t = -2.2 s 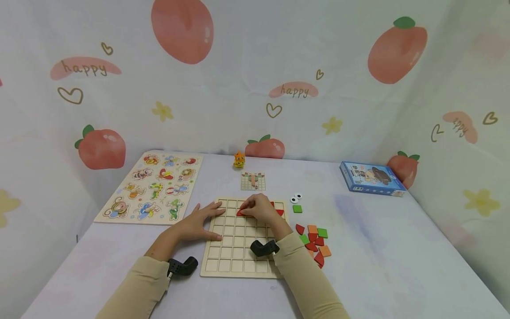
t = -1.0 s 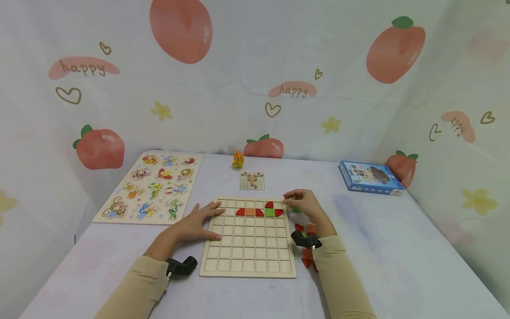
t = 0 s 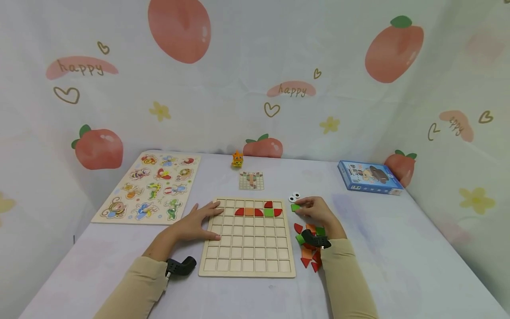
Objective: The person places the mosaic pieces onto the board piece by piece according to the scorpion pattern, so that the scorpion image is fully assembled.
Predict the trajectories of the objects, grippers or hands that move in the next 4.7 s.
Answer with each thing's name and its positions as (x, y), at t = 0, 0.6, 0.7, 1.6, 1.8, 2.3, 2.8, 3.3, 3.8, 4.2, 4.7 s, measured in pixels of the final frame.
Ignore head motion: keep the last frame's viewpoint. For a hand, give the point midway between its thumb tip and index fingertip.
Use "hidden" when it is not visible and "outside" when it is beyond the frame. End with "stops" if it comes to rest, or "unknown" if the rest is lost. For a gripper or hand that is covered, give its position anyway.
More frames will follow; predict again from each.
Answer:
green square tile: (295, 208) (294, 208) (293, 208) (268, 202) (261, 201) (239, 206) (229, 209) stops
right hand: (294, 209) (295, 206) (294, 206) (265, 200) (259, 200) (237, 204) (228, 208) (227, 209) (228, 210) (230, 209) (252, 209)

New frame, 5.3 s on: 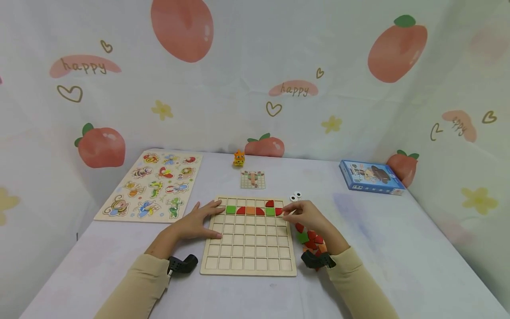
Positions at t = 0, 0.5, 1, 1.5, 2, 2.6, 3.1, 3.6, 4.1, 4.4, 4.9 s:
red quarter-circle tile: (299, 228) (299, 228) (299, 225) (299, 226) (298, 227) (296, 227) (284, 219) (265, 208) (247, 201) (240, 197) (232, 197)
right hand: (280, 216) (294, 224) (295, 229) (295, 230) (294, 231) (293, 230) (281, 217) (262, 207) (244, 201) (238, 196) (230, 195)

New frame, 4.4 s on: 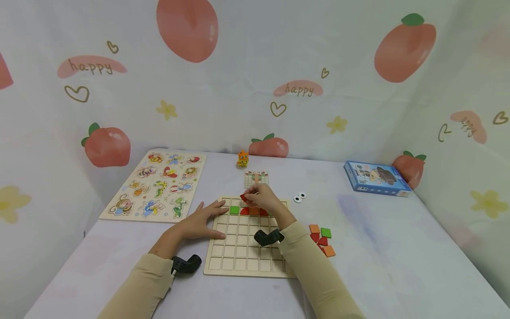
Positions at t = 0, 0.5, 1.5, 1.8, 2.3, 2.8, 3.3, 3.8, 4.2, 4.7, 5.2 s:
red quarter-circle tile: (244, 198) (236, 197) (234, 202) stops
left hand: (225, 224) (225, 224) (225, 224) (225, 223) (225, 224) (221, 233) (221, 238) (221, 239) unknown
right hand: (242, 196) (233, 196) (232, 203) (232, 202) (243, 199) (269, 203) (298, 214) (314, 236) (321, 242) stops

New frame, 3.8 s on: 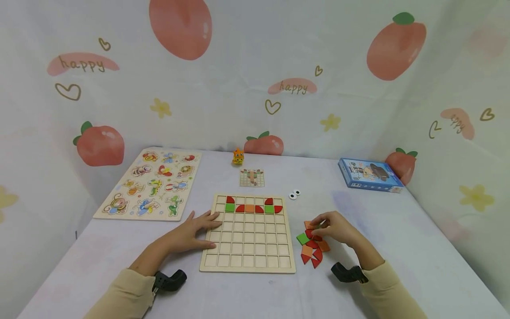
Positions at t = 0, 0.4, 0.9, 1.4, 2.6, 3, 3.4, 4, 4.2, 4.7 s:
red quarter-circle tile: (317, 237) (317, 237) (317, 237) (318, 236) (307, 225) (286, 213) (262, 205) (230, 203) (224, 204) (220, 205)
right hand: (309, 232) (316, 238) (315, 241) (316, 242) (303, 227) (282, 216) (258, 208) (227, 201) (220, 204) (217, 206)

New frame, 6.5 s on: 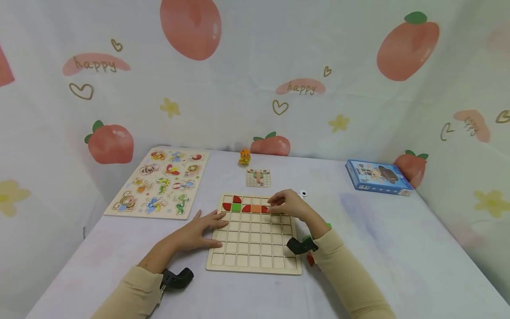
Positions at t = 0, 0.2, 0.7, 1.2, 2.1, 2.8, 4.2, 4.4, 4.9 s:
round black-and-white eye piece: (304, 193) (304, 193) (304, 193) (304, 193) (304, 193) (304, 193) (279, 192) (273, 194) (266, 198)
right hand: (265, 208) (276, 210) (294, 211) (313, 217) (320, 206) (301, 195) (276, 190) (270, 192) (262, 197)

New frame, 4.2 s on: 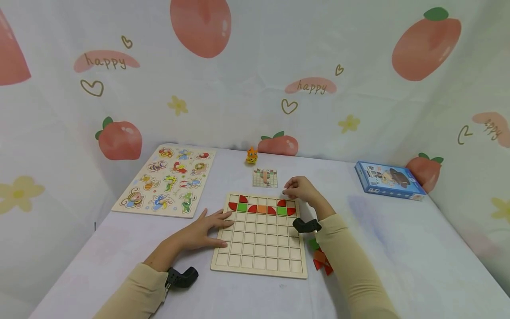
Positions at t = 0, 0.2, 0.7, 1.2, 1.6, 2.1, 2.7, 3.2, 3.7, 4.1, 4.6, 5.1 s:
round black-and-white eye piece: (285, 193) (280, 195) (272, 199) (270, 201) (272, 202) (272, 202) (272, 202) (272, 202) (272, 202) (272, 202) (272, 202) hidden
round black-and-white eye piece: (306, 198) (306, 198) (306, 198) (306, 198) hidden hidden (306, 198) (301, 196) (295, 192) (282, 192) (263, 192) (257, 193)
right hand: (282, 191) (277, 192) (268, 198) (267, 201) (278, 194) (296, 191) (305, 199) (299, 196) (292, 192) (278, 189) (261, 190) (253, 191)

